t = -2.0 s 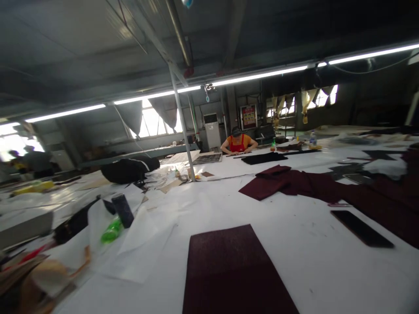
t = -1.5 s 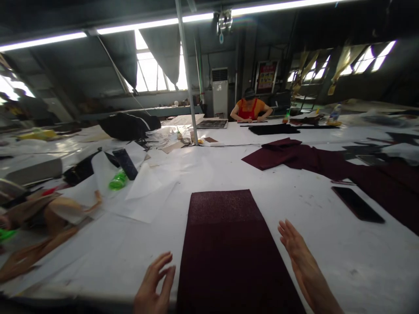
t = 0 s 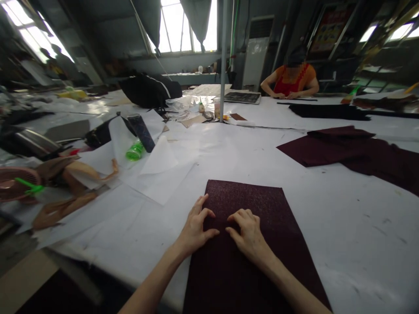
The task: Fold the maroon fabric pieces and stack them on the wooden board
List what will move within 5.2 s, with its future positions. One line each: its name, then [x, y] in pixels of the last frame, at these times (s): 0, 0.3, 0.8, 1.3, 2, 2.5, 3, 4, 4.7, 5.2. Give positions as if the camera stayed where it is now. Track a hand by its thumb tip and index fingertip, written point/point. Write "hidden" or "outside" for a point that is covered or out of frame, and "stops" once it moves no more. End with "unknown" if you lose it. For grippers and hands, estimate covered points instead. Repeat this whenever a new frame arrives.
maroon fabric piece: [249, 266] [250, 261] [247, 257] [247, 256] [248, 228] [246, 235] [244, 241] [245, 257] [246, 258] [247, 262]
left hand: [216, 230]/[213, 220] [215, 233]/[214, 216] [216, 234]/[213, 220] [214, 236]/[212, 220] [206, 230]/[205, 225] unknown
right hand: [230, 227]/[229, 225] [226, 227]/[226, 225] [225, 228]/[223, 225] [225, 231]/[223, 235] [222, 231]/[216, 226] unknown

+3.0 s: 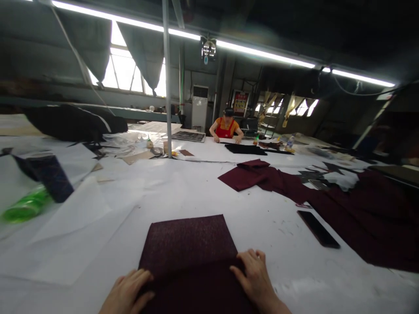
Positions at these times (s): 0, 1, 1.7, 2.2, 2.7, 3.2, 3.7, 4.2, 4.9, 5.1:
maroon fabric piece: [193, 290] outside outside outside [187, 313] outside outside outside outside outside
right hand: [236, 265]/[238, 262] [162, 276]/[153, 279] [162, 280]/[150, 281] [161, 282]/[149, 283] [162, 284]/[150, 284] [163, 284]/[152, 284] [179, 279]/[167, 279] [191, 277]/[180, 276] [205, 273]/[196, 272] [211, 270]/[201, 270]

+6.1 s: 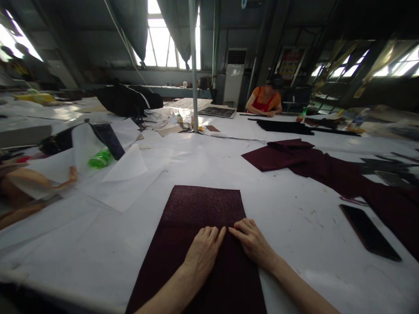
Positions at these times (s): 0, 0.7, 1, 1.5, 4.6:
maroon fabric piece: [200, 270] [202, 274] [203, 273] [201, 282] hidden
left hand: [213, 242]/[224, 227] [225, 242]/[232, 228] [226, 242]/[235, 228] [205, 242]/[211, 229] unknown
right hand: [237, 234]/[227, 230] [241, 239]/[234, 233] [252, 239]/[243, 234] [234, 242]/[228, 231] outside

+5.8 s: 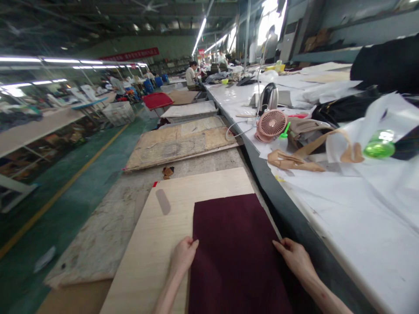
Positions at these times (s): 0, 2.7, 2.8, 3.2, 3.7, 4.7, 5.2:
maroon fabric piece: [236, 257] outside stops

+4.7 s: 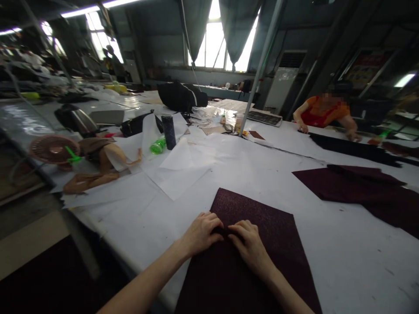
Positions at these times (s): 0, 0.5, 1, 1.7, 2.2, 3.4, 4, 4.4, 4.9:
maroon fabric piece: [244, 273] [241, 267] [242, 267] [246, 276] [248, 284] [256, 295] [253, 294] [255, 292] [250, 288]
left hand: [222, 238]/[223, 230] [208, 228]/[216, 227] [209, 231]/[215, 227] [211, 236]/[220, 228] [212, 241]/[226, 231] [246, 258]/[260, 246] [267, 265]/[276, 252] [276, 270]/[285, 256] [283, 274]/[296, 262]
right hand: [231, 234]/[227, 230] [234, 235]/[223, 230] [233, 237]/[223, 230] [231, 239]/[222, 231] [247, 244]/[237, 238] [281, 260]/[269, 251] [303, 271]/[288, 263] [312, 277]/[297, 268] [333, 290]/[316, 276]

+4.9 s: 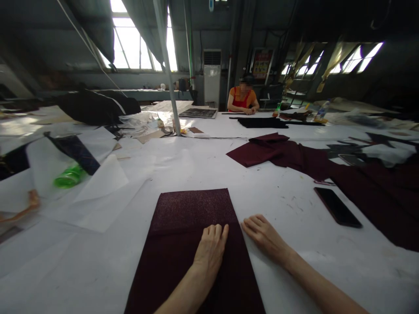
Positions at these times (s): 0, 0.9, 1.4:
maroon fabric piece: [194, 269] [183, 273] [180, 274]
left hand: [219, 240]/[227, 225] [127, 273]/[123, 255] [131, 291]/[113, 266]
right hand: [248, 230]/[239, 227] [196, 237]/[192, 235] [151, 244]/[146, 239]

